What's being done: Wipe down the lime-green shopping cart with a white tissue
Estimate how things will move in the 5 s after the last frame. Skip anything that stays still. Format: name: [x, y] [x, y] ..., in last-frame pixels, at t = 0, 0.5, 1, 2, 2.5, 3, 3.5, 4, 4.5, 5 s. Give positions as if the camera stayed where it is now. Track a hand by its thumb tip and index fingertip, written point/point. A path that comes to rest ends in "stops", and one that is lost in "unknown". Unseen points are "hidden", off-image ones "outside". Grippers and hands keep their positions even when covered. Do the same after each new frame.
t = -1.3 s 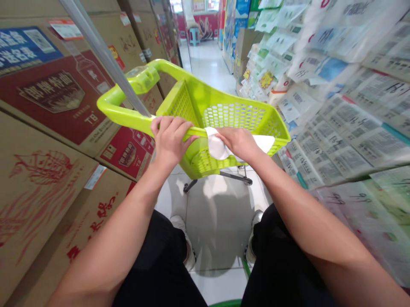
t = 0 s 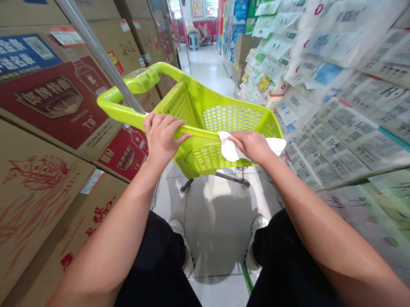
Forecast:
lime-green shopping cart: [205, 122] [199, 122] [197, 123] [207, 123] [206, 123] [205, 120] [203, 116] [201, 116] [203, 121] [205, 121]
white tissue: [240, 148] [257, 146] [241, 146] [228, 147] [243, 143] [251, 139] [225, 140] [228, 142] [243, 140] [250, 139]
left hand: [191, 132]/[184, 127] [188, 133]/[180, 129] [188, 136]/[182, 130] [204, 139]/[203, 123] [206, 137]/[205, 121] [207, 141]/[214, 120] [209, 142]/[219, 128] [209, 135]/[219, 121] [208, 131]/[207, 127] [208, 135]/[207, 121]
right hand: [229, 139]/[228, 138] [254, 141]/[251, 142] [234, 140]/[231, 141] [209, 139]/[214, 139] [236, 131]/[240, 139] [250, 123]/[252, 134] [211, 132]/[213, 134] [215, 126]/[217, 134] [237, 125]/[242, 132] [245, 120]/[249, 132]

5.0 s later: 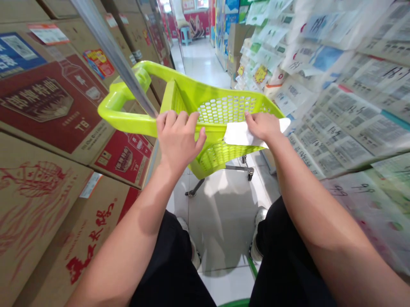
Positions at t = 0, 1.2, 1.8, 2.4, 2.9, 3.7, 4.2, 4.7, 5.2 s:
lime-green shopping cart: [201, 115] [199, 120] [199, 120] [199, 118] [200, 118] [199, 122] [199, 122] [201, 120] [193, 122]
white tissue: [249, 133] [226, 141] [219, 141] [221, 141] [243, 140] [240, 144] [216, 144] [223, 141] [244, 144]
left hand: [204, 130]/[203, 116] [192, 127]/[189, 129] [188, 128]/[186, 127] [198, 131]/[196, 124] [192, 128]/[187, 128] [195, 129]/[188, 127] [191, 133]/[189, 117] [203, 137]/[201, 123] [183, 128]/[185, 121]
right hand: [243, 113]/[248, 125] [223, 134]/[229, 135] [220, 135]/[224, 135] [196, 132]/[206, 134] [234, 139]/[245, 137] [231, 142]/[241, 140] [203, 140]/[215, 136] [205, 138]/[219, 133] [232, 141]/[246, 134]

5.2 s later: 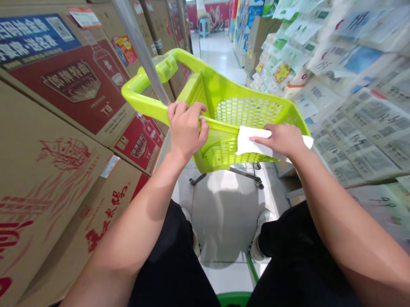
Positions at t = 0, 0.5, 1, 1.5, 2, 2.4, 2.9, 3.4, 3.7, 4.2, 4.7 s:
lime-green shopping cart: [217, 115] [231, 114] [227, 114] [227, 113] [229, 112] [227, 108] stops
white tissue: [261, 142] [244, 142] [258, 141] [233, 138] [258, 138] [246, 133] [238, 132] [258, 133] [237, 134] [240, 132] [241, 131]
left hand: [206, 120]/[208, 113] [222, 131]/[224, 125] [217, 121]/[216, 120] [219, 121]/[214, 120] [226, 122]/[223, 117] [238, 130]/[235, 119] [223, 124]/[223, 116] [228, 126]/[226, 115] [225, 126]/[225, 117] [225, 122]/[223, 116] [224, 123]/[224, 112]
right hand: [251, 139]/[265, 133] [218, 134]/[230, 116] [257, 128]/[262, 128] [220, 121]/[223, 125] [253, 123]/[258, 128] [239, 120]/[240, 129] [229, 129]/[230, 120] [253, 118]/[253, 127] [230, 126]/[226, 123] [223, 126]/[223, 122] [232, 123]/[230, 120]

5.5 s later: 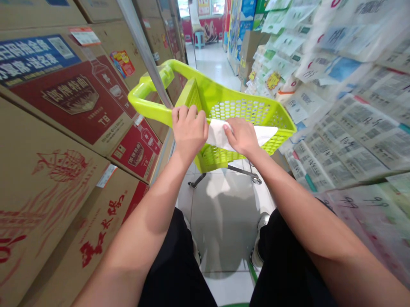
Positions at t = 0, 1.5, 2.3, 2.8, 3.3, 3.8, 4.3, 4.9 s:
white tissue: [229, 136] [252, 138] [229, 136] [228, 139] [229, 140] [240, 138] [246, 138] [247, 138]
left hand: [210, 121]/[208, 120] [213, 126]/[210, 121] [211, 125]/[212, 122] [212, 126]/[208, 125] [217, 128]/[214, 122] [213, 125]/[211, 123] [210, 127]/[208, 126] [212, 130]/[208, 126]
right hand: [224, 126]/[224, 126] [248, 123]/[250, 130] [226, 122]/[233, 135] [226, 124]/[233, 133] [213, 130]/[214, 129] [236, 125]/[242, 132] [244, 120]/[248, 131] [246, 120]/[251, 133]

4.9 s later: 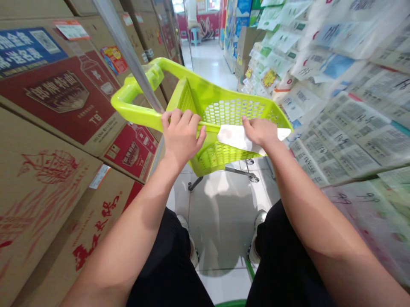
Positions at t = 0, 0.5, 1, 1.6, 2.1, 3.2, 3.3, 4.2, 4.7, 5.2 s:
white tissue: [243, 136] [233, 138] [224, 138] [228, 139] [225, 138] [221, 137] [234, 138] [221, 137] [220, 138] [249, 139]
left hand: [207, 128]/[203, 125] [206, 129]/[204, 126] [208, 128]/[205, 126] [205, 129]/[205, 126] [206, 130]/[203, 125] [203, 127]/[200, 125] [202, 127]/[200, 124] [204, 129]/[201, 125] [206, 130]/[202, 125] [198, 130]/[194, 121]
right hand: [241, 118]/[247, 131] [232, 123]/[236, 132] [219, 131]/[220, 128] [226, 129]/[228, 130] [219, 137]/[220, 126] [213, 137]/[217, 126] [232, 124]/[236, 129] [217, 139]/[218, 125] [215, 135]/[216, 128] [248, 129]/[256, 136]

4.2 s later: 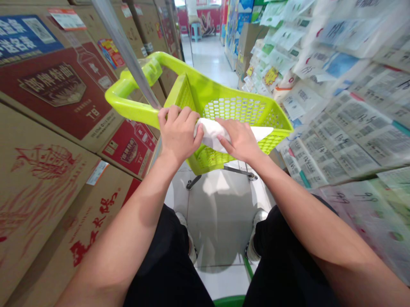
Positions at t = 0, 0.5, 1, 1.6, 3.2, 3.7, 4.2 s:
lime-green shopping cart: [206, 113] [205, 114] [206, 113] [209, 117] [200, 112] [206, 116] [223, 122]
white tissue: [222, 135] [221, 135] [249, 137] [223, 155] [205, 155] [199, 167] [208, 176]
right hand: [218, 137]/[218, 123] [216, 133]/[217, 125] [249, 127]/[256, 135] [228, 156]/[231, 146] [207, 155]/[215, 153] [209, 166]/[211, 163] [219, 154]/[227, 161]

